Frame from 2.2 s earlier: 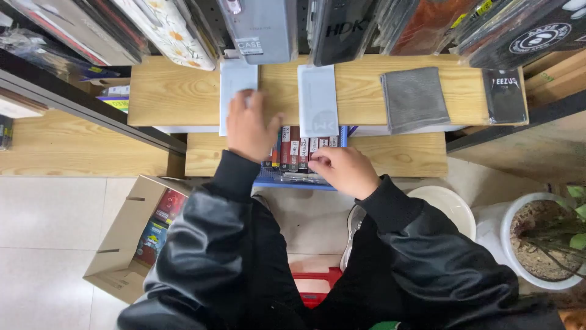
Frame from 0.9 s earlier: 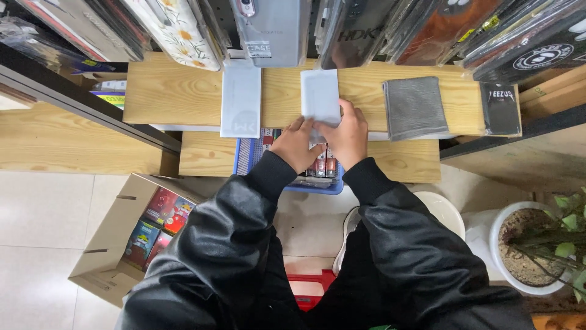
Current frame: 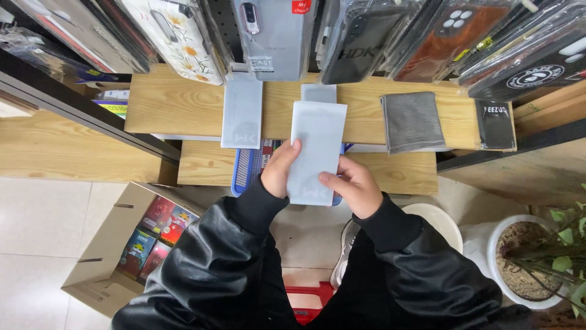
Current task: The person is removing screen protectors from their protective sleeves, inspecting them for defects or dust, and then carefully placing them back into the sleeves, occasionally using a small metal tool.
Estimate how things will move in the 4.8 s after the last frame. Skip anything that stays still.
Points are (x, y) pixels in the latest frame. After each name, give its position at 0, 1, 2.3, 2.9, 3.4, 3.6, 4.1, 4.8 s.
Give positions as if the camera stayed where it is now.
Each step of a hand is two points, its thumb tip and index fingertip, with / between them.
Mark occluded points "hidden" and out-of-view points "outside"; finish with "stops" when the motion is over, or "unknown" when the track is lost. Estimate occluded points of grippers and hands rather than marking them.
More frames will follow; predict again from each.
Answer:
white protective sleeve: (316, 153) (307, 179) (300, 167) (341, 229) (341, 233) (341, 232) (339, 229) (342, 233)
black screen protector: hidden hidden (299, 105) (359, 175) (371, 169) (365, 171) (354, 172) (368, 172)
left hand: (305, 138)/(319, 134) (272, 155)/(339, 170) (272, 143)/(335, 169) (338, 209)/(379, 226) (338, 213)/(376, 236) (335, 207)/(374, 233) (332, 202)/(374, 227) (337, 209)/(376, 236)
right hand: (320, 171)/(319, 167) (299, 218)/(309, 233) (328, 185)/(328, 188) (396, 194)/(344, 143) (420, 173)/(375, 128) (406, 179)/(362, 146) (392, 188)/(346, 157) (417, 171)/(374, 136)

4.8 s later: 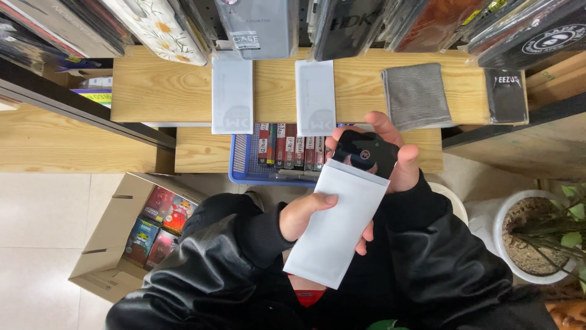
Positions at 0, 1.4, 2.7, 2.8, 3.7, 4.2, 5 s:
white protective sleeve: (336, 225) (298, 216) (252, 191) (253, 191) (292, 231) (262, 190) (274, 199)
black screen protector: (363, 157) (326, 194) (270, 150) (275, 153) (300, 172) (289, 164) (302, 174)
left hand: (331, 198)/(373, 225) (301, 152)/(357, 173) (235, 116)/(298, 121) (237, 118)/(297, 120) (281, 146)/(316, 135) (259, 125)/(306, 123) (276, 137)/(321, 135)
right hand: (417, 153)/(370, 116) (380, 131)/(341, 109) (297, 249)/(268, 214) (299, 247)/(269, 214) (325, 198)/(312, 141) (299, 224)/(272, 187) (319, 190)/(309, 136)

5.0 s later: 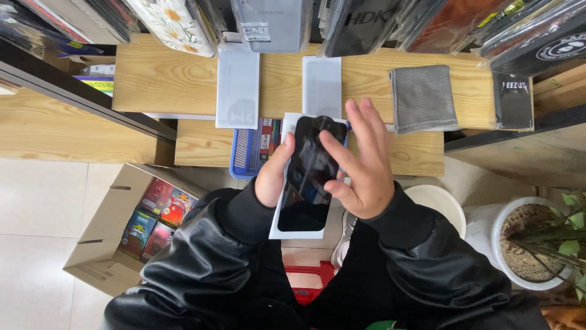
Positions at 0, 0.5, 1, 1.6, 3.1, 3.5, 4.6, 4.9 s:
white protective sleeve: (281, 197) (285, 223) (292, 184) (299, 188) (278, 133) (261, 120) (280, 179) (254, 161)
black screen protector: (310, 173) (295, 159) (311, 184) (318, 186) (311, 171) (298, 161) (250, 133) (266, 137)
left hand: (286, 134)/(331, 134) (262, 121)/(319, 130) (301, 140)/(332, 132) (309, 148)/(348, 163) (279, 134)/(309, 123) (264, 124)/(296, 116) (208, 114)/(255, 94) (216, 114)/(274, 99)
right hand: (328, 190)/(320, 135) (293, 246)/(266, 209) (321, 202)/(299, 158) (333, 185)/(322, 137) (332, 166)/(343, 113) (330, 185)/(324, 129) (323, 222)/(293, 179) (309, 235)/(285, 191)

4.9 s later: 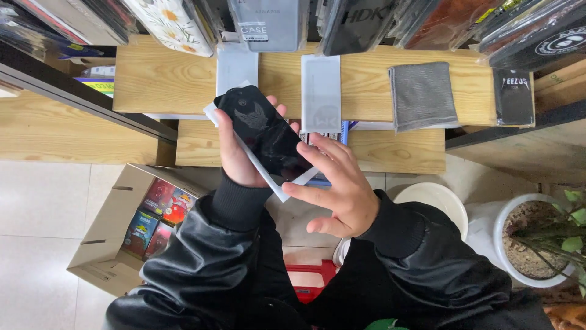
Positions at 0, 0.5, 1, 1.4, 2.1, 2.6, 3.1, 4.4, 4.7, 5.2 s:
white protective sleeve: (254, 160) (256, 162) (260, 165) (266, 181) (262, 164) (271, 161) (303, 179) (298, 150) stops
black screen protector: (266, 136) (269, 136) (268, 135) (258, 134) (271, 136) (283, 140) (321, 179) (362, 150) (368, 151) (365, 154)
left hand: (215, 114)/(273, 98) (224, 111)/(276, 98) (215, 110)/(233, 86) (208, 112)/(240, 89) (220, 111)/(243, 92) (249, 109)/(254, 92) (328, 177)/(318, 110) (286, 122)/(305, 137) (287, 121)/(294, 133) (288, 123)/(291, 136)
right hand: (308, 233)/(284, 189) (310, 228)/(286, 184) (315, 222)/(293, 180) (326, 200)/(306, 158) (318, 219)/(299, 176) (318, 228)/(294, 191) (339, 193)/(317, 152) (407, 117)/(343, 113) (418, 123)/(343, 122) (413, 131)/(342, 127)

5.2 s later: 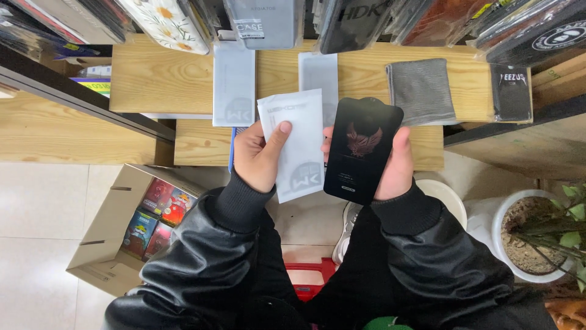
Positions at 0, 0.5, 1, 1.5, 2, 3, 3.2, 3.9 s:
white protective sleeve: (295, 146) (297, 147) (297, 147) (297, 146) (296, 146) (302, 155) (305, 145) (311, 166)
black screen protector: (362, 151) (361, 150) (359, 149) (358, 149) (343, 150) (354, 146) (363, 153) (358, 160)
left hand: (285, 121)/(288, 134) (289, 119)/(292, 130) (290, 122)/(293, 135) (290, 123)/(293, 134) (289, 126)/(290, 136) (299, 132)/(296, 136) (306, 136)/(302, 137) (313, 149)/(314, 148)
right hand: (409, 127)/(339, 124) (406, 127)/(330, 126) (401, 119)/(334, 118) (399, 122)/(336, 119) (348, 169)/(345, 113) (328, 169)/(375, 102) (374, 173)/(390, 99) (393, 151)/(382, 96)

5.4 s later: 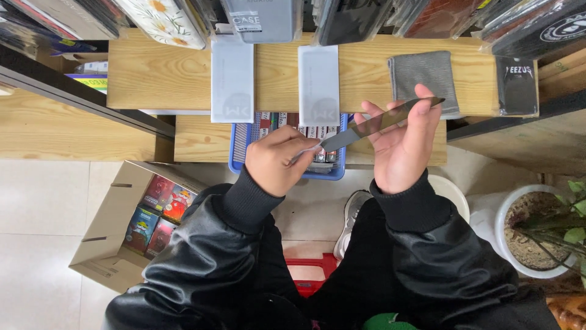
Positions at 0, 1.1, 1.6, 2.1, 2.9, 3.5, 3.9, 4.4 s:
white protective sleeve: (305, 153) (305, 154) (303, 169) (305, 178) (314, 173) (298, 153) (291, 158) (307, 165)
black screen protector: (380, 124) (340, 131) (310, 129) hidden hidden hidden hidden hidden
left hand: (315, 147)/(317, 142) (318, 147)/(321, 145) (309, 136)/(309, 137) (312, 135)/(312, 135) (330, 157)/(326, 150) (291, 117)/(291, 133) (248, 107)/(268, 110) (293, 119)/(296, 137)
right hand: (428, 104)/(417, 89) (347, 139)/(367, 100) (313, 152)/(314, 125) (318, 156)/(317, 140) (327, 144)/(330, 139) (295, 182)/(288, 176) (291, 190)/(290, 195) (293, 179)/(292, 180)

